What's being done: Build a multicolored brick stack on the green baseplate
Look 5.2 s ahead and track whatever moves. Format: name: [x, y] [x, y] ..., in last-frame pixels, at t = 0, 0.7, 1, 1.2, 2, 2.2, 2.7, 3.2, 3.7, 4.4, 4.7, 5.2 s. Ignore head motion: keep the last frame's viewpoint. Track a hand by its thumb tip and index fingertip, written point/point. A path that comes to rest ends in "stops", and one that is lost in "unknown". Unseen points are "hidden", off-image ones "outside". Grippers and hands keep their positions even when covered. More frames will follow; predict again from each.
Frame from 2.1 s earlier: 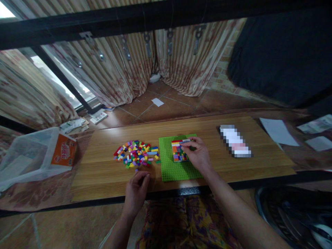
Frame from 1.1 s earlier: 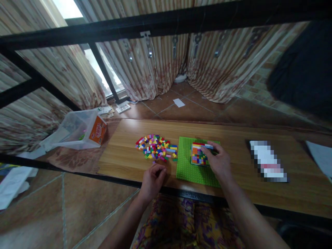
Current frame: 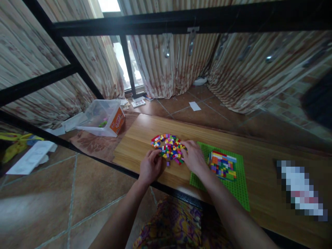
small yellow brick: hidden hidden [172, 156] [178, 162] [182, 170] [182, 173] [182, 181] [193, 175] [229, 163] hidden hidden hidden
small purple brick: [168, 164] [168, 163] [167, 163] [167, 163] [178, 172] [179, 173] [175, 180] [177, 167] [176, 164] stops
left hand: [160, 158]/[162, 153] [161, 161]/[164, 155] [159, 161]/[163, 154] [167, 166]/[167, 158] [180, 175]/[182, 173] [180, 176]/[184, 174] [176, 183]/[177, 180] [176, 169]/[178, 167] [175, 168]/[175, 160] stops
right hand: [183, 149]/[178, 144] [167, 159]/[163, 156] [174, 157]/[171, 156] [180, 162]/[177, 159] [186, 171]/[182, 170] [183, 172]/[180, 171] [182, 179]/[179, 179] [192, 175]/[191, 172] [231, 165]/[227, 161] [221, 158]/[213, 155] [220, 157]/[218, 163] [223, 154]/[222, 149]

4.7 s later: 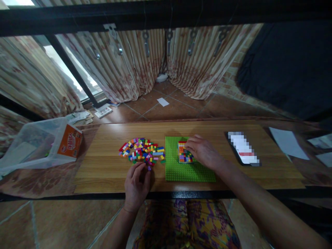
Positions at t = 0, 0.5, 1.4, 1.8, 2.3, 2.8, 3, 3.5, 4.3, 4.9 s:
small yellow brick: hidden hidden hidden hidden hidden hidden hidden [182, 167] [189, 161] [186, 150]
left hand: [149, 172]/[147, 166] [148, 172]/[147, 165] [149, 172]/[147, 166] [149, 172]/[147, 166] [131, 168]/[133, 163] [137, 166]/[139, 162] [138, 165]/[138, 162] [180, 172]/[182, 168] [188, 164]/[190, 165] [174, 166]/[177, 163]
right hand: [184, 147]/[185, 153] [186, 144]/[185, 139] [184, 145]/[183, 142] [184, 144]/[183, 142] [183, 146]/[182, 143] [185, 144]/[184, 141] [196, 140]/[193, 139] [183, 174]/[181, 170] [190, 164]/[187, 162] [188, 150]/[186, 151]

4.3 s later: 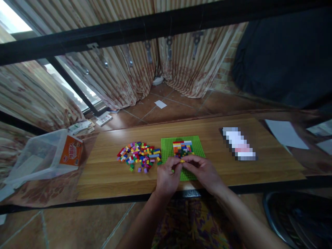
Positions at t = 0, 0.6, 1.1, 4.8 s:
small yellow brick: [182, 161] [180, 150] [179, 149] hidden
left hand: [181, 164]/[183, 165] [169, 167]/[173, 164] [169, 168]/[173, 165] unknown
right hand: [183, 163]/[181, 162] [182, 151]/[180, 151] [180, 149]/[181, 149] [152, 165]/[152, 163]

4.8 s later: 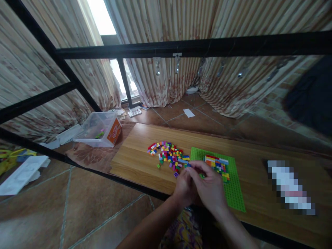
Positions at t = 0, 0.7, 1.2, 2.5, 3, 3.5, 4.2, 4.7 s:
small blue brick: [189, 165] [212, 193] [230, 188] [218, 166] [218, 162] [216, 162] hidden hidden
small dark green brick: hidden hidden hidden hidden hidden hidden [195, 180] [188, 183]
right hand: [187, 167]/[187, 165] [215, 194]/[212, 193] [234, 189]/[227, 183] [219, 167]/[220, 163] [221, 163]/[222, 164] [218, 162]/[224, 166] [198, 184]/[192, 178] [187, 186]/[187, 186]

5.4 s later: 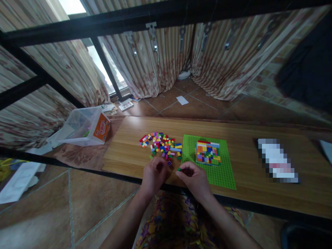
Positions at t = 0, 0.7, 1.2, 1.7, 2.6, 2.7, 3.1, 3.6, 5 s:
small dark green brick: [179, 169] [179, 173] [177, 177] [180, 180] [183, 176] [182, 176] [180, 178] [181, 179] hidden
left hand: [165, 165]/[166, 166] [171, 173]/[172, 172] [176, 178]/[181, 178] [178, 182]/[185, 179] [179, 181]/[180, 178] [179, 181]/[179, 179] [180, 184]/[177, 171] [182, 185]/[177, 174] [165, 165]/[167, 164]
right hand: [177, 172]/[180, 171] [175, 175]/[181, 176] [172, 180]/[181, 179] [177, 185]/[183, 182] [184, 177]/[184, 177] [184, 176]/[184, 175] [182, 178]/[180, 177] [182, 179]/[180, 181] [180, 162]/[177, 164]

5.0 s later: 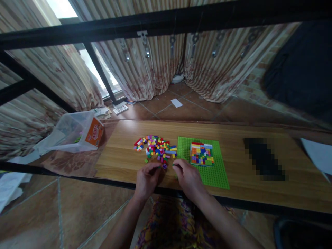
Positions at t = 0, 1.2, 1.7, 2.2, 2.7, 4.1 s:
left hand: [160, 169]/[163, 167] [159, 165]/[163, 163] [156, 163]/[162, 160] [154, 143]/[156, 139] [153, 145]/[155, 143] [171, 166]/[170, 162]
right hand: [175, 165]/[172, 167] [180, 165]/[177, 166] [172, 163]/[167, 163] [174, 166]/[170, 168] [179, 169]/[174, 171] [207, 167]/[203, 167]

